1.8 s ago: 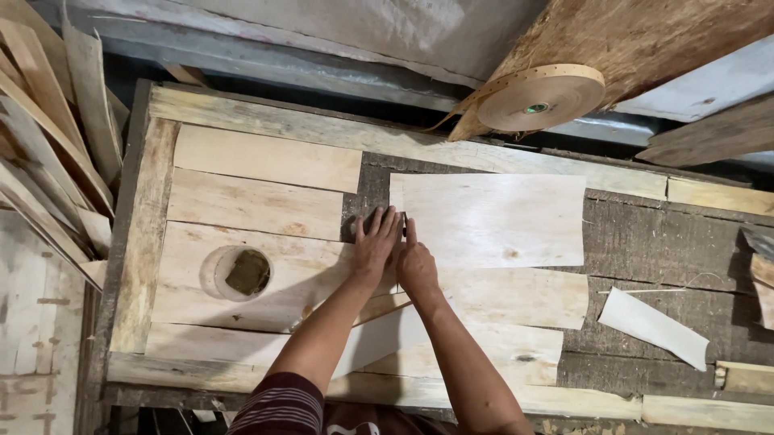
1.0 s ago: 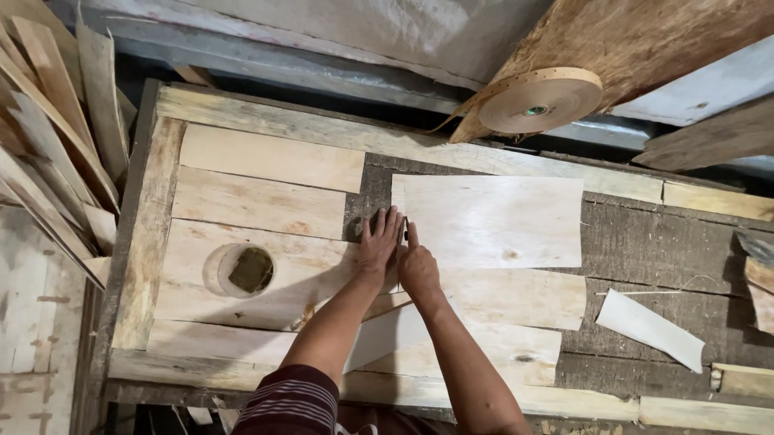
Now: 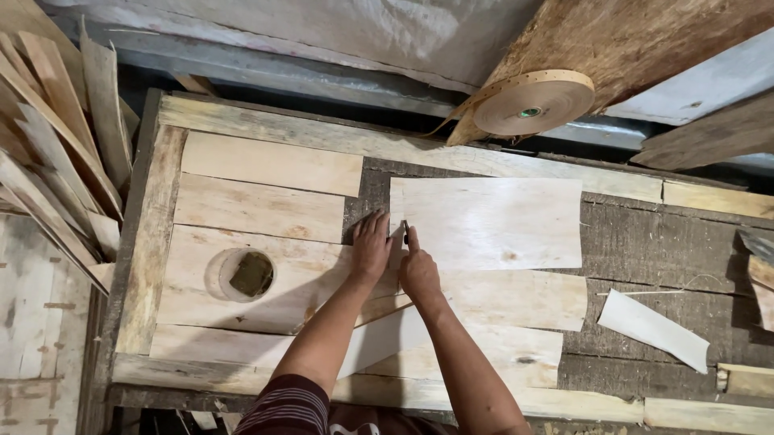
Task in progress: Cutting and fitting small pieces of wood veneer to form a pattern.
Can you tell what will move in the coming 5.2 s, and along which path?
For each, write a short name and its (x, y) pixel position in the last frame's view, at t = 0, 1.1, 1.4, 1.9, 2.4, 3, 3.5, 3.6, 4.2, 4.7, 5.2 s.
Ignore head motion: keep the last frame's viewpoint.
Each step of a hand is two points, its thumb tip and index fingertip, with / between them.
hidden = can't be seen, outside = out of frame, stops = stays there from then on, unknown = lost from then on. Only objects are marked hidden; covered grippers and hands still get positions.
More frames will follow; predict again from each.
red utility knife: (405, 233) (409, 233) (417, 221) (426, 211) (429, 210) (431, 210) (431, 211) (431, 210) (427, 221) stops
left hand: (394, 239)/(386, 211) (396, 238)/(393, 219) (397, 236)/(384, 213) (397, 200)/(383, 176) (402, 190)/(392, 179) (397, 212)/(387, 195) (393, 224)/(392, 205) (399, 228)/(398, 211) (397, 226)/(394, 214) (405, 234)/(402, 219) (400, 226)/(400, 223)
right hand: (410, 258)/(416, 228) (412, 254)/(418, 227) (420, 239)/(428, 212) (426, 228)/(436, 204) (429, 232)/(438, 205) (432, 229)/(439, 203) (435, 231)/(440, 204) (434, 233)/(440, 203) (430, 244)/(436, 214) stops

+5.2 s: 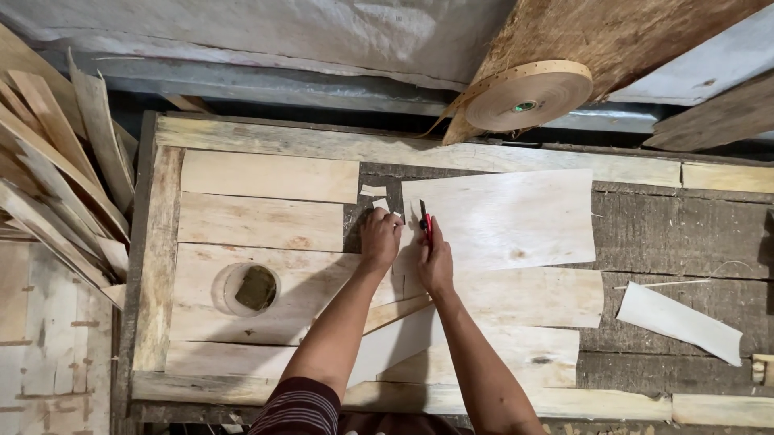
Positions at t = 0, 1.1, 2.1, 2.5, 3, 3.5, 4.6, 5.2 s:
red utility knife: (426, 222) (421, 229) (413, 233) (418, 233) (424, 229) (422, 231) (412, 228) (424, 217)
left hand: (401, 228)/(400, 224) (401, 224)/(399, 219) (398, 222)/(397, 223) (391, 219)/(393, 217) (390, 219)/(392, 203) (404, 226)/(400, 223) (406, 226)/(400, 227) (389, 219)/(389, 216)
right hand: (431, 246)/(435, 215) (425, 243)/(430, 218) (421, 250)/(415, 225) (428, 249)/(424, 221) (433, 243)/(433, 224) (433, 247)/(428, 224) (420, 229)/(417, 239) (429, 226)/(431, 218)

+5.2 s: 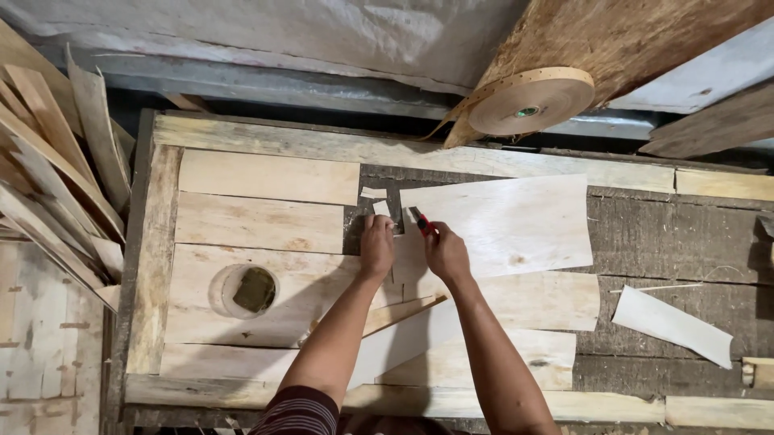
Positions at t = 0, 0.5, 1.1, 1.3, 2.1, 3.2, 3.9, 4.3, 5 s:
red utility knife: (424, 224) (380, 204) (374, 201) (372, 205) (363, 195) (365, 186) (376, 192) (385, 195) (363, 192)
left hand: (389, 225)/(389, 222) (367, 226)/(368, 221) (365, 228)/(365, 225) (365, 227)/(364, 225) (362, 233)/(361, 227) (362, 232)/(363, 225) (362, 231)/(363, 225) (363, 234)/(361, 231) (360, 239)/(359, 233)
right hand: (430, 232)/(431, 225) (379, 215)/(387, 207) (378, 218)/(386, 208) (376, 217)/(381, 206) (367, 211)/(372, 200) (366, 207)/(375, 195) (373, 207)/(379, 199) (383, 210)/(390, 213) (366, 203)/(373, 200)

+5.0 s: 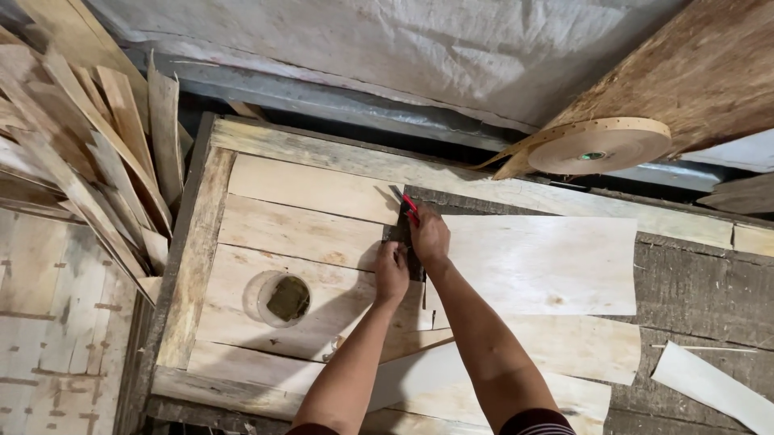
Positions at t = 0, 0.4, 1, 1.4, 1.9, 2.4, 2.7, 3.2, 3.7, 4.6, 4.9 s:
red utility knife: (409, 205) (417, 207) (437, 291) (429, 343) (426, 426) (451, 395) (450, 366) (457, 337) (485, 311) (475, 276) (482, 275)
large pale veneer sheet: (532, 266) (532, 266) (532, 266) (532, 266) (532, 266) (532, 266) (532, 266) (532, 266) (542, 272) (506, 246) (507, 245)
left hand: (400, 252)/(400, 245) (400, 252)/(400, 245) (413, 303)/(412, 301) (414, 356)/(409, 354) outside (413, 387)/(411, 377) (405, 344)/(402, 333) (419, 309)/(412, 301) (436, 298)/(425, 292) (393, 261)/(390, 256) (393, 261)/(391, 257)
right hand: (410, 217)/(417, 215) (413, 224)/(422, 218) (423, 305)/(425, 302) (416, 363)/(413, 350) outside (443, 411)/(437, 396) (440, 381)/(435, 370) (446, 347)/(441, 335) (472, 323)/(465, 312) (464, 282)/(462, 274) (469, 282)/(466, 274)

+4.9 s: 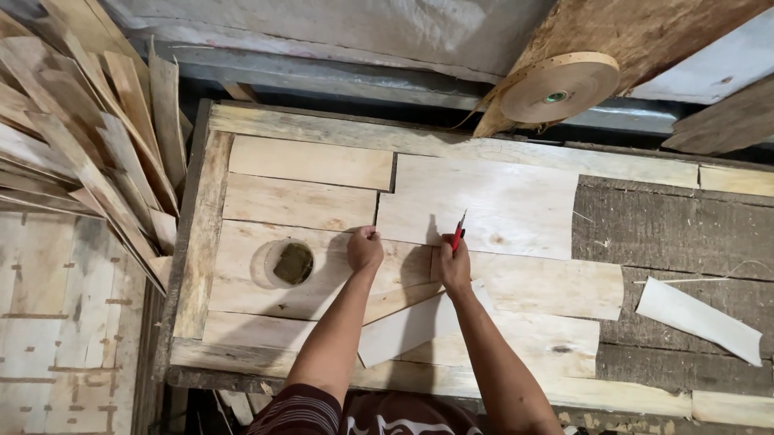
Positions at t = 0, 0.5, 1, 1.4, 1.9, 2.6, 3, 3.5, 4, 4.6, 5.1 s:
red utility knife: (458, 234) (460, 236) (460, 236) (461, 235) (460, 235) (455, 235) (453, 235) (454, 234) (496, 229) (547, 232) (550, 234)
left hand: (376, 232)/(374, 229) (375, 232)/(372, 229) (376, 232)/(373, 229) (377, 231)/(373, 228) (376, 233)/(372, 230) (374, 232)/(371, 231) (381, 235)/(377, 223) (411, 244)/(404, 219) stops
right hand: (447, 241)/(444, 236) (448, 243)/(445, 238) (448, 243)/(445, 237) (449, 242)/(445, 238) (449, 243)/(446, 237) (447, 243)/(442, 240) (445, 244)/(442, 240) (447, 242)/(444, 238) (490, 236)/(495, 228) (539, 232)/(544, 236) (544, 239)/(558, 233)

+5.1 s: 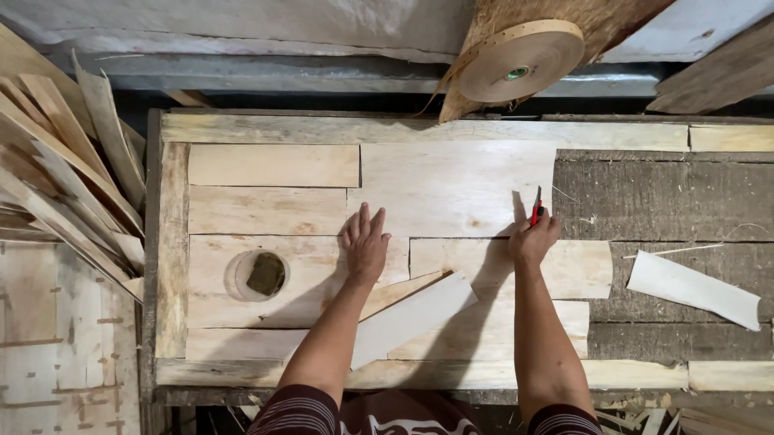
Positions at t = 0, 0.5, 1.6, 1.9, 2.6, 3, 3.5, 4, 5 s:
red utility knife: (536, 211) (493, 202) (396, 182) (403, 175) (403, 176) (404, 174) (406, 173) (400, 154) (370, 148)
left hand: (391, 237)/(382, 209) (389, 236)/(380, 209) (388, 230)/(383, 210) (401, 219)/(396, 188) (409, 198)/(397, 176) (407, 200)/(395, 182) (407, 198)/(393, 172) (410, 194)/(387, 161) (412, 196)/(382, 163)
right hand: (530, 218)/(545, 210) (493, 209)/(508, 189) (408, 183)/(409, 158) (405, 183)/(408, 159) (408, 185)/(406, 162) (409, 185)/(405, 162) (410, 185)/(404, 161) (400, 164)/(409, 154) (390, 159)/(377, 138)

